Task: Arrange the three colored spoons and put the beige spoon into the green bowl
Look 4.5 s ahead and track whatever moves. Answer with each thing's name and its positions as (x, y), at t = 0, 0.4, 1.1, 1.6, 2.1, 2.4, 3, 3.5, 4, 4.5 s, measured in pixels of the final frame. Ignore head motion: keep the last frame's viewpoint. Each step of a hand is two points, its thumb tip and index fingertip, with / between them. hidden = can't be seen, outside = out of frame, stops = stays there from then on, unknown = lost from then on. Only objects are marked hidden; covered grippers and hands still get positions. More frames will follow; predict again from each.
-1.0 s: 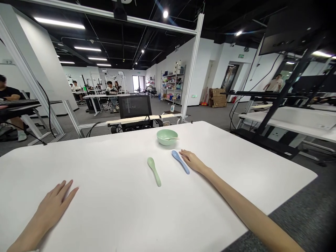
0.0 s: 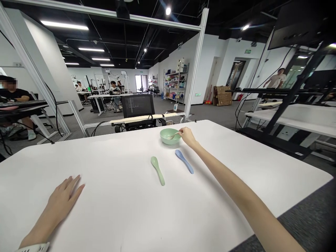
beige spoon: (175, 134) (152, 149) (150, 166) (156, 166) stops
green spoon: (158, 170) (158, 170) (157, 164) (204, 149) (208, 151) stops
left hand: (82, 183)/(81, 175) (140, 168)/(142, 154) (150, 169)/(157, 164) (155, 173)/(161, 165) (161, 177)/(163, 167) stops
right hand: (180, 132)/(178, 133) (157, 151)/(160, 153) (160, 168)/(155, 160) (205, 151)/(202, 145) (210, 154)/(206, 150) stops

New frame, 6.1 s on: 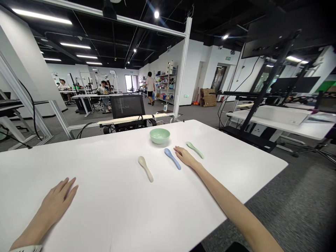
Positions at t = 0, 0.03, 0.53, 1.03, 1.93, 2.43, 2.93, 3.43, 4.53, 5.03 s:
beige spoon: (146, 168) (146, 168) (146, 168) (146, 168) (161, 137) (164, 138) (163, 138) (163, 138) (143, 158) (140, 168)
right hand: (176, 152)/(172, 149) (176, 152)/(172, 149) (176, 152)/(172, 150) (147, 163)/(146, 159) (162, 135)/(163, 136) (167, 132)/(167, 135) (176, 153)/(173, 151) (177, 145)/(172, 143) (147, 160)/(145, 160) (142, 174)/(140, 171)

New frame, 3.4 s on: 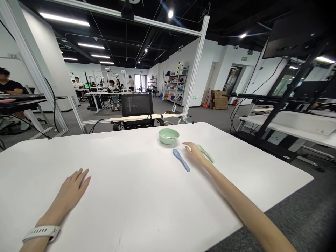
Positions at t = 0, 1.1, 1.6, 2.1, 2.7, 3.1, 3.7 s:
beige spoon: (172, 138) (152, 157) (148, 166) (148, 166) (149, 170) stops
green spoon: (205, 153) (205, 153) (205, 153) (205, 153) (205, 153) (205, 153) (183, 157)
blue spoon: (181, 160) (181, 160) (181, 160) (181, 160) (180, 157) (205, 147) (186, 155)
right hand: (186, 146)/(181, 144) (156, 159)/(154, 159) (150, 172)/(149, 169) (148, 170)/(146, 169) (177, 159)/(179, 157) (202, 151)/(206, 150) (186, 159)/(189, 162)

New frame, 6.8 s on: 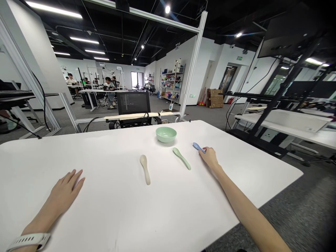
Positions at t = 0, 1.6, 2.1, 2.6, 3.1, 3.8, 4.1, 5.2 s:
beige spoon: (145, 169) (145, 169) (159, 142) (166, 136) (169, 137) (169, 137) (169, 136) (185, 146)
left hand: (80, 181)/(80, 172) (81, 181)/(80, 172) (82, 180)/(81, 172) (81, 181)/(81, 172) (82, 181)/(81, 172) (82, 181)/(80, 172) (81, 181)/(81, 172) (145, 170)/(149, 162)
right hand: (199, 149)/(202, 149) (149, 164)/(149, 159) (159, 147)/(156, 143) (168, 135)/(168, 134) (181, 142)/(178, 138) (184, 150)/(180, 148) (172, 131)/(170, 131) (186, 146)/(183, 147)

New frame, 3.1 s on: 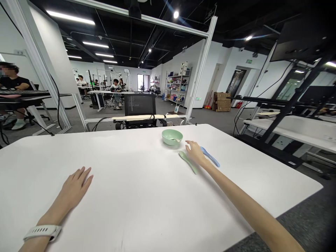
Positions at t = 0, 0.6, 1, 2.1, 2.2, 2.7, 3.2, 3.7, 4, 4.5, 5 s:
beige spoon: (175, 139) (175, 139) (175, 138) (191, 149) (191, 152) (190, 154) (184, 159) stops
green spoon: (187, 161) (187, 161) (187, 161) (187, 161) (187, 161) (172, 163) (158, 165) stops
left hand: (90, 179)/(89, 169) (89, 178)/(88, 169) (89, 178)/(89, 169) (151, 171)/(155, 163) (175, 172)/(177, 163) (184, 176)/(182, 165) (169, 179)/(169, 165) stops
right hand: (187, 145)/(185, 141) (190, 154)/(186, 152) (179, 133)/(177, 133) (193, 149)/(190, 151) (191, 151)/(189, 152) (190, 154)/(188, 155) (185, 159)/(183, 164) (185, 160)/(184, 165) (186, 160)/(184, 165) (185, 160)/(186, 166) (186, 161)/(187, 167)

